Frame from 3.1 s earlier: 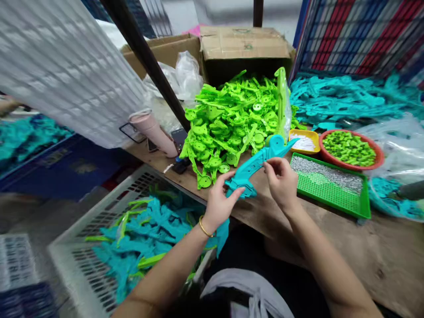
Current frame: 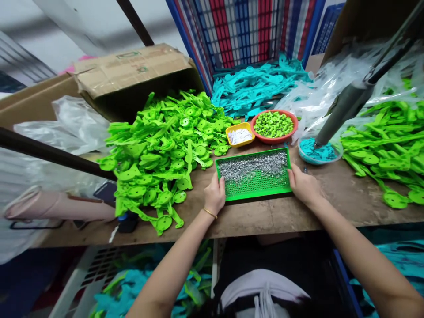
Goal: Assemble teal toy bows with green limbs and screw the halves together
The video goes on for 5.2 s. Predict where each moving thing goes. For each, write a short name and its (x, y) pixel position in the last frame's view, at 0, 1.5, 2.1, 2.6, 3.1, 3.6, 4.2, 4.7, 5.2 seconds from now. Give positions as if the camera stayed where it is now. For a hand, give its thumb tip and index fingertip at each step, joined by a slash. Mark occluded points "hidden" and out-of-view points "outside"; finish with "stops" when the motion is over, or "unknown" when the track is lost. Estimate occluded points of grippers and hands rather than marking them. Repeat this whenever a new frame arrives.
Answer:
green perforated tray of screws: (254, 175) (258, 222) (262, 171) (266, 159) stops
left hand: (222, 178)/(219, 170) (271, 179)/(272, 179) (212, 179)/(215, 179) (231, 190)/(236, 187) (253, 192)/(253, 191) (253, 197)/(252, 197) (252, 210)/(251, 208) (259, 210)/(258, 208) (251, 211)/(252, 209)
right hand: (289, 171)/(289, 164) (285, 221)/(286, 220) (264, 190)/(271, 190) (414, 215)/(410, 205) outside outside outside unknown

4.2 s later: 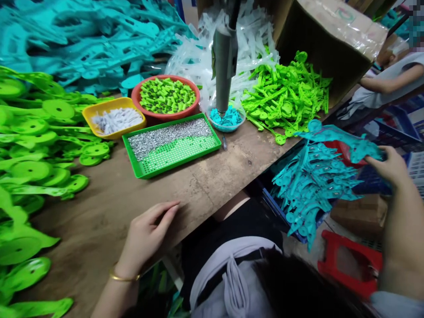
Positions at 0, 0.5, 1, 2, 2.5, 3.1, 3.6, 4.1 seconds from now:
teal bow half with wires: (348, 143) (396, 107) (343, 149) (210, 194) (207, 207) (206, 183) (204, 184) (199, 185)
left hand: (178, 210)/(179, 207) (187, 205)/(188, 203) (179, 211)/(181, 208) outside unknown
right hand: (360, 157)/(370, 149) (393, 146)/(415, 139) (348, 160)/(362, 150) (236, 177)/(224, 165) (224, 188)/(208, 185) (228, 176)/(223, 168) (197, 170)/(194, 171) (209, 171)/(206, 166)

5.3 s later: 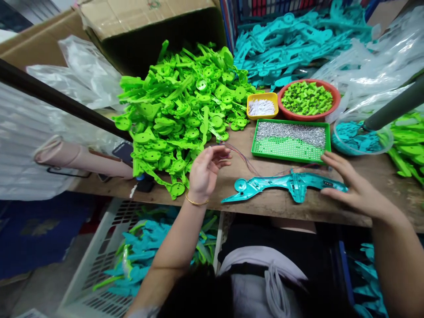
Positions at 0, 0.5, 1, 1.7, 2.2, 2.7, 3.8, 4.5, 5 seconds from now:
left hand: (214, 148)/(224, 150) (256, 165)/(269, 166) (309, 174)/(314, 177) (311, 199)/(303, 192) (291, 190)/(289, 187) (289, 194)/(286, 192) (289, 194)/(287, 189) (271, 181)/(271, 185) (254, 168)/(254, 172)
right hand: (319, 183)/(317, 157) (325, 152)/(312, 155) unknown

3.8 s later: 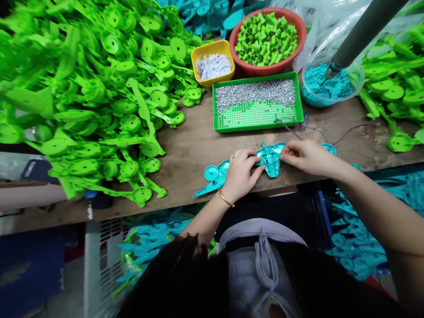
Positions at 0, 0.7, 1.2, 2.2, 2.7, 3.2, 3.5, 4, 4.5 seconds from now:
teal bow half with wires: (270, 158) (266, 158) (267, 161) (305, 147) stops
green bow limb with round end: (142, 107) (142, 107) (142, 107) (142, 107) (141, 112) (178, 132) (204, 158) (212, 160) (212, 162)
left hand: (264, 167)/(262, 162) (243, 159)/(243, 164) (218, 150)/(221, 154) (146, 169)/(146, 169) (169, 154)/(155, 143) (210, 165)/(160, 139) (235, 176)/(203, 159) (246, 172)/(243, 159) (245, 175)/(244, 159)
right hand: (280, 156)/(283, 159) (279, 166)/(273, 163) (324, 134)/(324, 121) (300, 156)/(297, 124) (233, 150)/(231, 149) (260, 153)/(258, 150) (266, 149)/(264, 147) stops

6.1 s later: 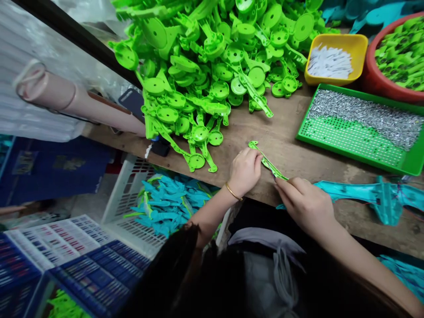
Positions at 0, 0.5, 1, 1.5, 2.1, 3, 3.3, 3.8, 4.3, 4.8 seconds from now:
left hand: (260, 156)/(261, 159) (262, 157)/(262, 159) (262, 166)/(266, 156) (274, 172)/(278, 170) (274, 169)/(277, 169) (274, 169)/(277, 169) (273, 168)/(277, 170) (276, 166)/(274, 167) stops
right hand: (281, 188)/(277, 182) (283, 182)/(280, 179) (283, 182)/(281, 181) (286, 186)/(282, 184) (286, 184)/(284, 182) (286, 171)/(282, 168) (285, 176)/(283, 172) (287, 179)/(287, 180) (286, 177)/(287, 178) (282, 177)/(285, 178)

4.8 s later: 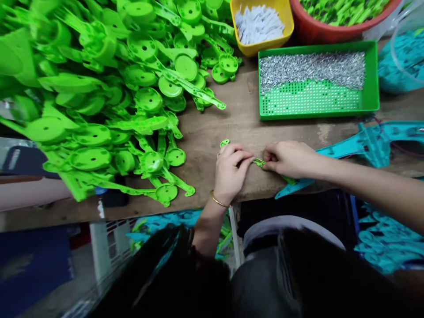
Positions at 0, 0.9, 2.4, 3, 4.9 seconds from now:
left hand: (252, 158)/(253, 159) (266, 177)/(275, 171) (325, 181)/(313, 162) (321, 179)/(311, 161) (222, 151)/(224, 146)
right hand: (265, 167)/(268, 165) (286, 175)/(286, 175) (314, 160)/(307, 158) (317, 152)/(317, 153) unknown

